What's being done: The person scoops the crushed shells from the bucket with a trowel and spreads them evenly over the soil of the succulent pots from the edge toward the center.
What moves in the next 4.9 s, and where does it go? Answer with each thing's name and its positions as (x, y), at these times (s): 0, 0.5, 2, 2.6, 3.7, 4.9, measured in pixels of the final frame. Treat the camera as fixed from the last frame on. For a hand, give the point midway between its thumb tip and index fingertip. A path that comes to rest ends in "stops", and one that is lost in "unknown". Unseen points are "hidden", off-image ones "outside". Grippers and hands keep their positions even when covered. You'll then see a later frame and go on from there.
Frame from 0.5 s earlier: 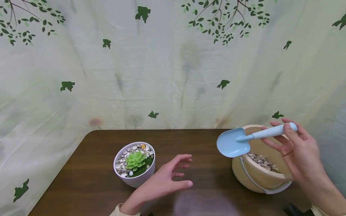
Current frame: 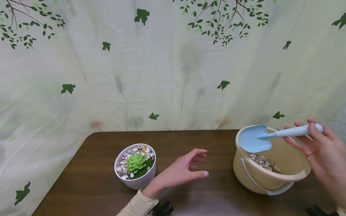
light blue trowel: (274, 135) (287, 130) (272, 158) (263, 160) (263, 150) (283, 145)
left hand: (203, 161) (218, 147) (241, 144) stops
right hand: (304, 123) (323, 123) (270, 136) (259, 137) (275, 131) (309, 133)

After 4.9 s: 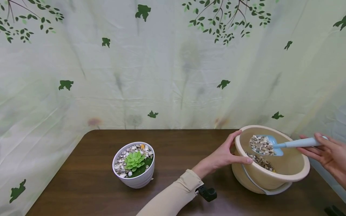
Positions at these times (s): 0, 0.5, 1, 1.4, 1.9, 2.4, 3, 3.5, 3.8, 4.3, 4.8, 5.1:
light blue trowel: (282, 145) (285, 144) (279, 142) (266, 141) (253, 140) (241, 139) (223, 138) (208, 141) (201, 144) (188, 149) (178, 151) (174, 149)
left hand: (240, 144) (239, 145) (228, 152) (218, 158) (200, 166) (185, 173) (156, 187) (127, 195) (112, 192) (111, 172) (117, 161) (120, 158)
right hand: (309, 134) (315, 136) (309, 134) (295, 133) (283, 132) (269, 131) (249, 129) (232, 130) (223, 132) (209, 136) (198, 138) (193, 138)

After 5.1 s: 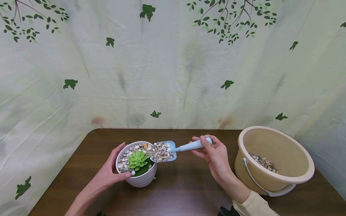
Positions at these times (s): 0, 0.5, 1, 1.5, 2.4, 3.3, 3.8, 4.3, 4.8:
light blue trowel: (177, 149) (174, 147) (172, 143) (171, 142) stops
right hand: (196, 138) (191, 136) (187, 131) (186, 130) (183, 128) stops

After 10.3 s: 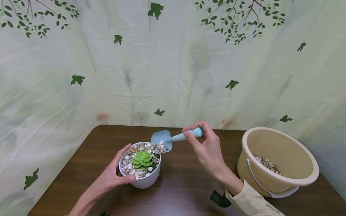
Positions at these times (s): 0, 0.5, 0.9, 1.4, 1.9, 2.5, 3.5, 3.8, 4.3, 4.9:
light blue trowel: (172, 139) (172, 139) (172, 138) (171, 138) (168, 137) (166, 136) (188, 134) (195, 135) (210, 137) (229, 136)
left hand: (129, 159) (129, 159) (127, 159) (128, 159) (128, 159) (128, 159) (121, 169) (113, 181) (125, 199) (153, 196)
right hand: (182, 132) (182, 133) (182, 133) (181, 135) (179, 135) (178, 137) (208, 129) (217, 130) (233, 132) (257, 132)

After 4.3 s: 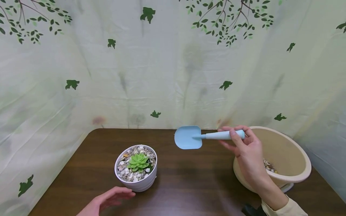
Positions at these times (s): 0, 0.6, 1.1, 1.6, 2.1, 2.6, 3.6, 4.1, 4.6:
light blue trowel: (204, 137) (223, 135) (239, 133) (258, 131) (280, 131) (286, 136) (276, 141) (272, 149) (271, 156)
left hand: (121, 202) (149, 198) (166, 188) (180, 177) (195, 171) (210, 165) (237, 149) (242, 146) (242, 146)
right hand: (227, 132) (249, 131) (269, 126) (292, 122) (318, 118) (319, 120) (291, 126) (273, 133) (270, 136)

